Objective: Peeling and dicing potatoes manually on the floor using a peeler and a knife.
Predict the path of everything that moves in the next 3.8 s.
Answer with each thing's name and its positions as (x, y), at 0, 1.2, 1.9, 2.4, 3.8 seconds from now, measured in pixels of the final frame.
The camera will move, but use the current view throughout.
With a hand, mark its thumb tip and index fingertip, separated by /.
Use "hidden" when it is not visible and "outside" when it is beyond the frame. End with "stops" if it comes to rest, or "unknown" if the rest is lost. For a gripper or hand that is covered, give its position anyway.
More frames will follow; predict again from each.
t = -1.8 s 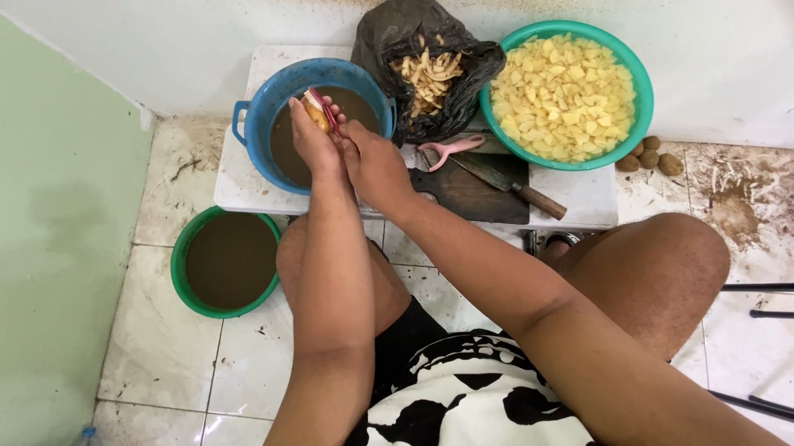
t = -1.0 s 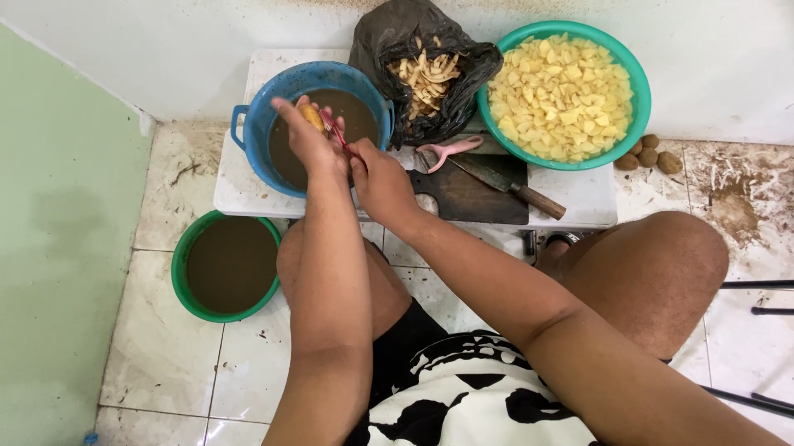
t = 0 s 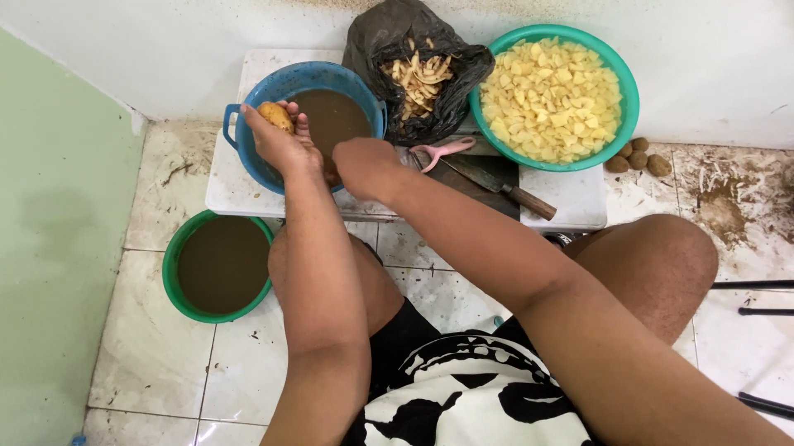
small yellow-brown potato: (274, 116) (291, 121) (290, 114) (272, 123) (285, 122)
left hand: (238, 107)/(266, 103) (264, 118)/(297, 118) (257, 105)/(297, 101) (233, 121)/(269, 109) (245, 118)/(287, 102)
right hand: (354, 175)/(357, 178) (340, 159)/(328, 149) (344, 160)/(335, 156) (342, 142)/(346, 156) (340, 157)/(331, 154)

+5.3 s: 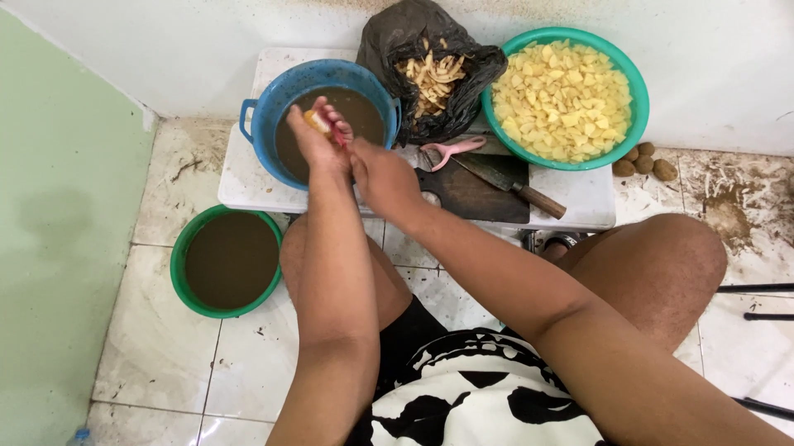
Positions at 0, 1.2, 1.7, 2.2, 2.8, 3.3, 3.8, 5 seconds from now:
small yellow-brown potato: (316, 121) (330, 130) (323, 126) (321, 121) (319, 115) (302, 122) (336, 110) (375, 124)
pink-red toothbrush: (339, 136) (349, 137) (349, 135) (346, 123) (327, 119) (385, 154) (418, 162) (432, 217)
left hand: (290, 106)/(321, 99) (308, 106)/(330, 111) (303, 102)/(327, 106) (288, 96)/(306, 101) (286, 97)/(320, 106) (287, 105)/(287, 112) (348, 107)/(335, 91) (389, 126)/(377, 105)
right hand: (354, 159)/(350, 157) (354, 158)/(346, 144) (355, 163)/(351, 156) (356, 131)/(358, 149) (336, 125)/(334, 133) (402, 183)/(390, 161) (436, 174)/(434, 161) (552, 157)/(524, 117)

